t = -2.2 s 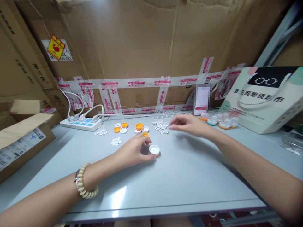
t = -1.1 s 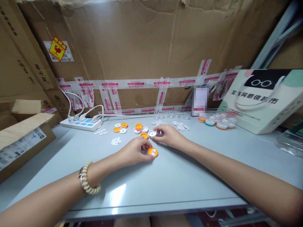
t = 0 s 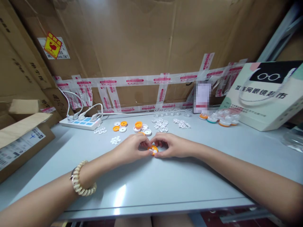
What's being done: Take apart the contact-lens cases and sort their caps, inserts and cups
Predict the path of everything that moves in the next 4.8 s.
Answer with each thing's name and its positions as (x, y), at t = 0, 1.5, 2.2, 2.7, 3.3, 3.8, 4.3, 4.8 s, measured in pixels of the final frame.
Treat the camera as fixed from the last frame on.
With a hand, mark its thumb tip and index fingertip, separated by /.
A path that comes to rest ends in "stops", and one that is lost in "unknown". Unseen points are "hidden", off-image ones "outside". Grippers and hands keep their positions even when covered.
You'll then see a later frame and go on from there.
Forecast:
small white gear: hidden hidden hidden hidden (151, 165) (134, 147) (121, 134) hidden
left hand: (152, 152)/(151, 150) (121, 136)/(121, 137) (153, 150)/(155, 153) (152, 152)/(152, 152) (141, 134)/(141, 136) (154, 172)/(156, 168) (120, 132)/(122, 134) (123, 134)/(123, 133)
right hand: (155, 156)/(150, 148) (154, 158)/(150, 150) (154, 158)/(153, 152) (154, 159)/(155, 152) (153, 158)/(148, 149) stops

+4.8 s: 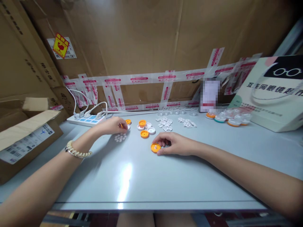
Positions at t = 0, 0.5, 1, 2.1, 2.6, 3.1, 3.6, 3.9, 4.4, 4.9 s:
orange case base: (156, 148) (156, 149) (157, 149) (155, 148) (155, 148) (156, 149) (156, 150) (156, 149) (119, 120) (120, 122)
left hand: (127, 131)/(127, 131) (156, 147)/(152, 147) (155, 149)/(153, 148) (149, 137)/(148, 138) (100, 132)/(100, 133) (99, 138)/(97, 137) (155, 154)/(153, 145) (158, 155)/(155, 150) (121, 122)/(118, 120) (123, 119)/(121, 115)
right hand: (157, 155)/(153, 146) (156, 156)/(154, 148) (157, 155)/(156, 148) (156, 155)/(154, 147) (156, 155)/(154, 147) (156, 160)/(156, 148) (162, 160)/(157, 144) stops

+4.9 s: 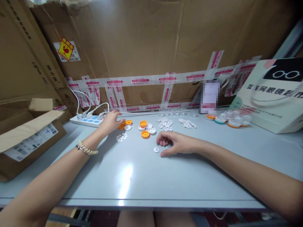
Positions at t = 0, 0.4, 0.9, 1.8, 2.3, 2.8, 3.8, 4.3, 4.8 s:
flat white disc: (156, 149) (157, 148) (157, 150) (103, 129) hidden hidden hidden hidden hidden
clear plastic cup: (212, 113) (212, 113) (212, 112) (168, 142) (161, 140) (158, 143) (158, 144) (160, 140) (156, 109)
orange round cap: (211, 117) (211, 117) (210, 116) (166, 147) (158, 146) (155, 148) (154, 148) (157, 150) (156, 150)
white lens holder insert: hidden hidden hidden (168, 142) (161, 141) (158, 143) stops
white case base: hidden hidden hidden (166, 150) (157, 149) hidden hidden hidden (157, 154)
left hand: (125, 119)/(122, 115) (160, 151)/(161, 150) (155, 147)/(158, 152) (99, 129)/(103, 130) (112, 126)/(109, 122) (163, 155)/(154, 150) (160, 156)/(154, 151) stops
right hand: (162, 157)/(158, 145) (164, 145)/(163, 141) (210, 114)/(212, 111) (167, 149)/(166, 143) (157, 149)/(161, 139) (153, 153)/(162, 144) (154, 150)/(156, 145) (160, 147)/(156, 143) (155, 110)/(154, 107)

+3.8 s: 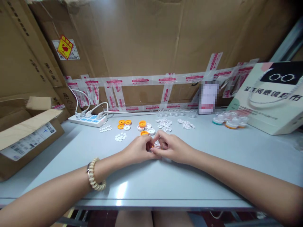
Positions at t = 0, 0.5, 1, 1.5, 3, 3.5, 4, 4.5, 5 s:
clear plastic cup: (157, 144) (160, 141) (156, 109) (155, 114) stops
white lens holder insert: (157, 144) (157, 145) (157, 146) (156, 146) (155, 144) (156, 140) (153, 136) (157, 132) (159, 136)
left hand: (160, 156)/(153, 151) (161, 157)/(154, 151) (160, 158)/(154, 150) (160, 158)/(153, 150) (155, 147)/(157, 147) (157, 140)/(159, 140) (157, 141)/(152, 138) (155, 135)/(158, 132) (155, 138)/(157, 137)
right hand: (154, 150)/(155, 145) (159, 147)/(155, 143) (154, 110)/(153, 107) (153, 113)/(152, 108) (154, 156)/(156, 150) (154, 156)/(153, 149) (156, 140)/(153, 137) (162, 133)/(152, 129) (161, 137)/(151, 133)

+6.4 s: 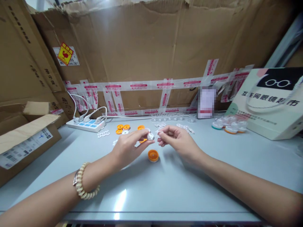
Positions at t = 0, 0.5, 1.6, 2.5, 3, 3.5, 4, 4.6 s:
white lens holder insert: (150, 134) (147, 132) (153, 134) (153, 137) (154, 138) (154, 139) (149, 135) (150, 136)
left hand: (151, 141)/(151, 135) (147, 134)/(152, 130) (150, 138)/(154, 133) (147, 142)/(155, 136) (149, 141)/(155, 137) (150, 143)/(153, 139) (148, 139)/(151, 134) (151, 141)/(152, 133)
right hand: (157, 132)/(160, 134) (167, 127)/(166, 129) (153, 138)/(151, 134) (155, 135)/(147, 135) (153, 136)/(148, 137) (151, 139)/(154, 140) (168, 123)/(166, 123) (153, 132)/(151, 134)

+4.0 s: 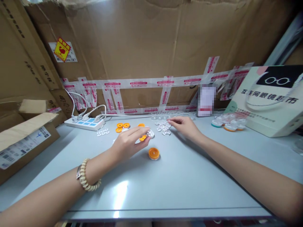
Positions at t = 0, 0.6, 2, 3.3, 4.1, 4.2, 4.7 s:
orange round cap: (153, 153) (153, 153) (154, 153) (149, 132) stops
left hand: (148, 137)/(152, 132) (152, 139)/(153, 131) (156, 163)/(151, 153) (154, 162)/(156, 150) (153, 157)/(151, 156) (152, 157)/(150, 156) (146, 153)/(144, 158)
right hand: (168, 121)/(166, 121) (154, 130)/(152, 132) (155, 164)/(156, 153) (157, 147)/(154, 142) (153, 164)/(156, 154) stops

